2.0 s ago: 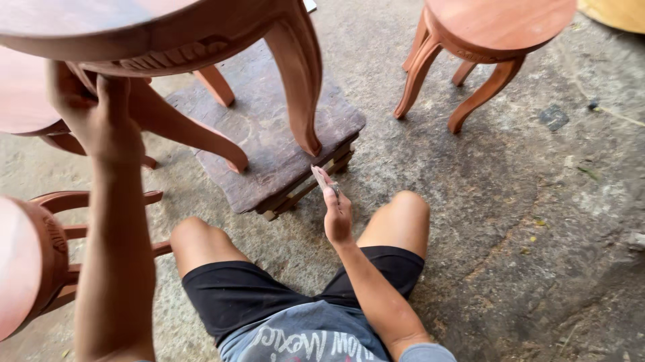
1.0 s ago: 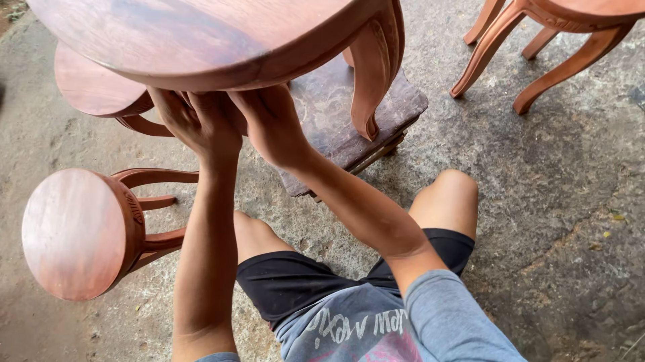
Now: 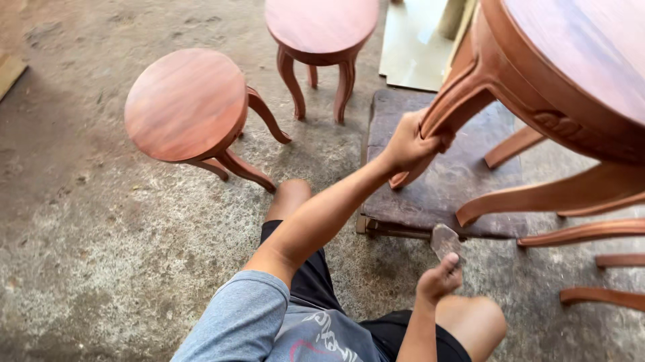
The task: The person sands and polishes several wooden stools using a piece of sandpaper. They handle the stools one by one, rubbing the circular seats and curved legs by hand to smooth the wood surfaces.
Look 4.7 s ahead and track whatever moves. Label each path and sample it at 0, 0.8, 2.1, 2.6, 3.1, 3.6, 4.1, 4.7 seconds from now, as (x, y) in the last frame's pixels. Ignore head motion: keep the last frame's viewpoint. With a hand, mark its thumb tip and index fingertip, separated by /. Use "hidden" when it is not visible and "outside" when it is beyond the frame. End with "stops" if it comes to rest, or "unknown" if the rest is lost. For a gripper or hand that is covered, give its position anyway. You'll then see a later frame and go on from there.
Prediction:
round reddish wooden stool: (554, 101) (554, 128) (556, 173) (555, 178) (561, 185) (560, 189) stops
left hand: (448, 133)/(451, 127) (434, 139)/(433, 144) (459, 138)/(450, 146) (461, 136)/(456, 141) (457, 140)/(454, 145) stops
right hand: (456, 254)/(443, 256) (467, 253)/(461, 248) (464, 253)/(458, 250) (463, 251)/(455, 249) stops

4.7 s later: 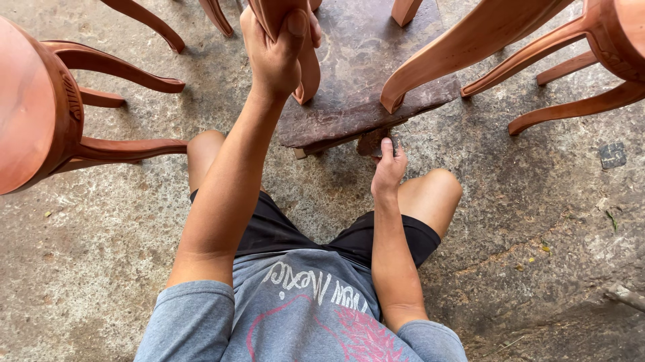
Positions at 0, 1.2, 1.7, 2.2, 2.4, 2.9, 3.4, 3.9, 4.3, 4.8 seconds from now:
round reddish wooden stool: (435, 40) (444, 47) (431, 59) (430, 58) (429, 57) (430, 41) (439, 13) outside outside outside
piece of sandpaper: (373, 143) (374, 141) (374, 144) (374, 144) (374, 145) (430, 120) (443, 16) (337, 63) (510, 147) (509, 59)
left hand: (293, 22)/(310, 25) (295, 9)/(306, 22) (289, 13)/(301, 30) unknown
right hand: (387, 140)/(380, 138) (389, 140)/(382, 142) (390, 141)/(383, 145) (388, 141)/(382, 144) (388, 141)/(382, 143) (444, 124)/(437, 112) (492, 42)/(464, 19) (328, 91)/(328, 48) (505, 159)/(555, 81) (510, 54)/outside

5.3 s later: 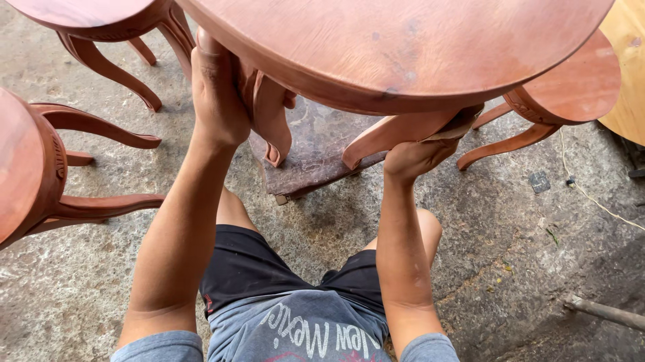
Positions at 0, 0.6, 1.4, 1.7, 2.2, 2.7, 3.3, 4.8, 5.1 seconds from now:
round reddish wooden stool: (378, 65) (376, 60) (378, 44) (379, 73) (390, 88) (412, 96) (422, 91) (348, 116) (353, 118)
piece of sandpaper: (453, 129) (449, 131) (373, 179) (369, 180) (357, 183) (357, 182) (390, 176) (422, 170) (413, 164)
left hand: (197, 47)/(275, 52) (201, 37)/(286, 57) (216, 74)/(281, 69) (205, 79)/(272, 81) (204, 78)/(235, 73) (262, 77)/(278, 83) (265, 76)/(284, 86) (268, 135)/(309, 108) (267, 131)/(302, 96)
right hand: (443, 131)/(464, 106) (436, 119)/(473, 98) (384, 181)/(379, 182) (381, 177)/(375, 186) (368, 177)/(364, 180) (364, 174)/(360, 179) (387, 178)/(392, 163) (421, 161)/(426, 151) (419, 161)/(420, 151)

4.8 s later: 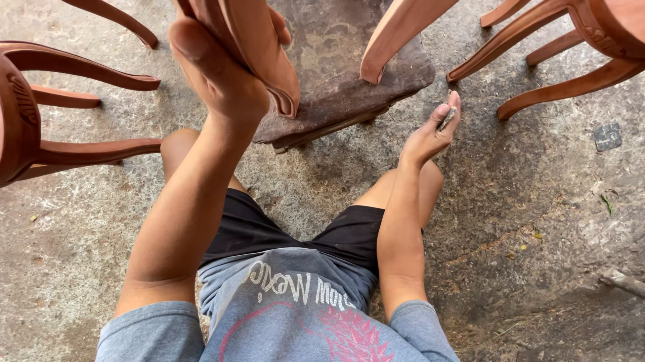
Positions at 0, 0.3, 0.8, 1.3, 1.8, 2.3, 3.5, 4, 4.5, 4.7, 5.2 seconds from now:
round reddish wooden stool: (312, 30) (330, 35) (331, 45) (328, 38) (325, 46) (342, 66) (310, 38) (348, 35) (382, 32) (391, 19) (374, 2)
piece of sandpaper: (446, 118) (438, 111) (432, 113) (384, 93) (385, 89) (398, 81) (382, 88) (377, 97) (414, 96) (425, 99) (365, 112)
left hand: (183, 53)/(266, 20) (182, 47)/(252, 1) (186, 39)/(269, 15) (180, 37)/(261, 16) (208, 45)/(280, 26) (230, 53)/(288, 37) (153, 26)/outside unknown
right hand: (446, 106)/(456, 94) (444, 106)/(450, 94) (443, 106)/(437, 94) (370, 105)/(376, 83) (370, 91)/(376, 72) (392, 80)/(399, 52) (372, 80)/(385, 61) (368, 89)/(378, 73) (420, 101)/(422, 75) (437, 107)/(439, 81) (361, 107)/(381, 85)

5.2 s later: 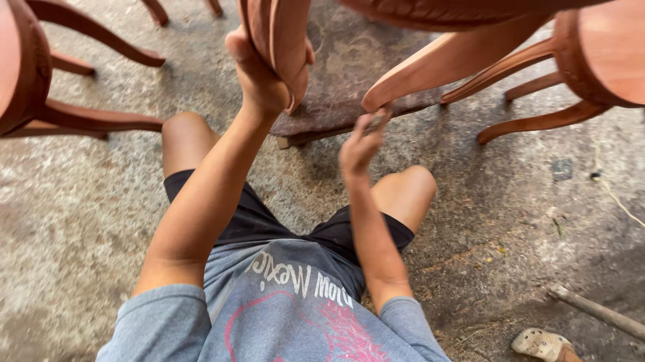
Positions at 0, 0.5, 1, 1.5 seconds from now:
round reddish wooden stool: (423, 25) outside outside outside
piece of sandpaper: (375, 123) (411, 109) (389, 160) (499, 108)
left hand: (233, 57)/(298, 28) (242, 64)/(302, 33) (310, 120)/(296, 102) outside
right hand: (373, 118)/(392, 99) (404, 97)/(401, 85) (398, 156)/(395, 149) (497, 86)/(501, 88)

